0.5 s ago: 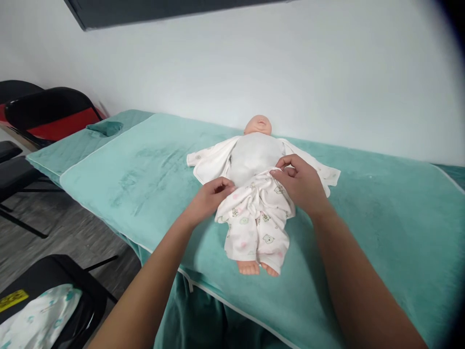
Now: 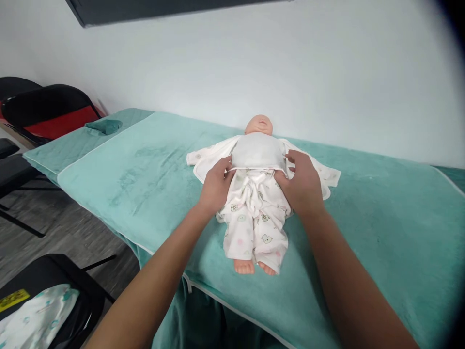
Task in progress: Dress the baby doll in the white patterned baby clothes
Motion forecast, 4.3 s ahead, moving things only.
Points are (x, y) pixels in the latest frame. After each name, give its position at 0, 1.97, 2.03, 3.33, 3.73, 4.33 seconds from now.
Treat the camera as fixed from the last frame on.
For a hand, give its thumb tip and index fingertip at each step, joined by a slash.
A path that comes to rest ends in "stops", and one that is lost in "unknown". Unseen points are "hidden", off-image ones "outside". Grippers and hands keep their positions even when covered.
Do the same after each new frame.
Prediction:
baby doll: (259, 131) (246, 129) (247, 128) (249, 123) (249, 124) (246, 127)
left hand: (235, 171)/(232, 175) (236, 152)/(249, 157) (234, 152)/(246, 155) (237, 151)/(247, 160) (236, 150)/(232, 168) (234, 153)/(232, 157)
right hand: (280, 171)/(282, 158) (279, 169)/(278, 171) (278, 166)/(279, 167) (273, 167)/(279, 157) stops

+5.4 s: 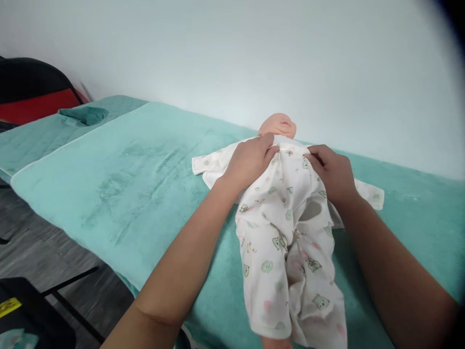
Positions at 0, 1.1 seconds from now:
white patterned baby pants: (288, 228) (285, 218)
left hand: (276, 145)/(268, 155) (256, 144)/(255, 146)
right hand: (306, 156)/(303, 158) (287, 143)/(289, 148)

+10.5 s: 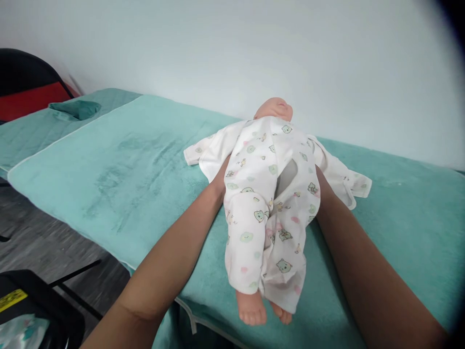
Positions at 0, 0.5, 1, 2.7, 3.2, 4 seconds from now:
baby doll: (274, 111) (283, 103) (276, 111) (270, 118) stops
white patterned baby pants: (269, 199) (271, 201) (270, 205) (263, 207) (260, 202) (261, 208)
white patterned baby shirt: (220, 148) (224, 144) (221, 149) (320, 173) stops

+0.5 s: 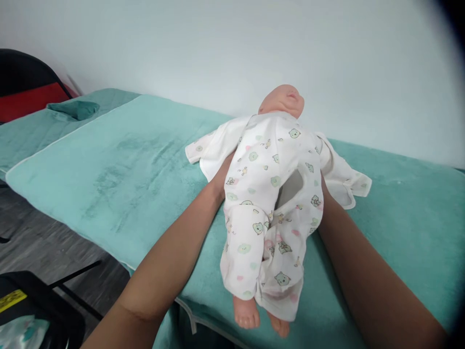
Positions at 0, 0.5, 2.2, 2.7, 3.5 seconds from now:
baby doll: (282, 102) (275, 110) (269, 117) stops
white patterned baby pants: (270, 201) (270, 205) (263, 207) (260, 202) (260, 209)
white patterned baby shirt: (223, 143) (221, 149) (320, 172) stops
left hand: (250, 155)/(258, 153) (247, 157)/(250, 162) unknown

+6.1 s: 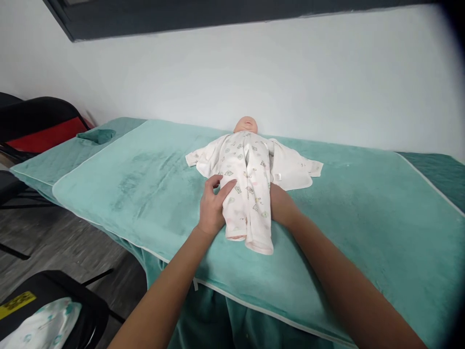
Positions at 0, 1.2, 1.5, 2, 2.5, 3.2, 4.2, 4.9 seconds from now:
white patterned baby pants: (246, 189) (238, 197) stops
white patterned baby shirt: (288, 165) (285, 167) (285, 166) (285, 170) (262, 158) (222, 157) (238, 165) (244, 167)
left hand: (231, 194)/(231, 182) (214, 181)/(214, 173) (205, 186)/(206, 179) (205, 185)/(206, 179) (208, 178)/(205, 172) (202, 165)/(195, 158) (222, 181)/(225, 177) (214, 157)/(217, 161)

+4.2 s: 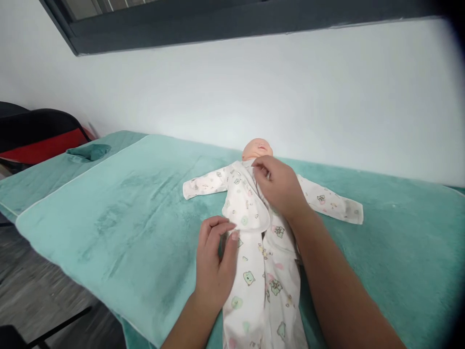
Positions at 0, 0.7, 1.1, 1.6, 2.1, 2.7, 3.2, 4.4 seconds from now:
white patterned baby shirt: (251, 199) (255, 199) (260, 203) stops
left hand: (233, 235)/(237, 228) (222, 198)/(226, 202) (256, 158)/(257, 167) (254, 153)/(255, 156) (261, 154)/(260, 157) (258, 157)/(260, 154) (260, 157)/(259, 151) (252, 161)/(262, 162)
right hand: (258, 171)/(252, 173) (276, 169)/(269, 162) (264, 167)/(275, 173) (263, 153)/(265, 157) (261, 155)/(261, 158) (260, 164)/(260, 159) (258, 164)/(261, 158) (266, 161)/(263, 156)

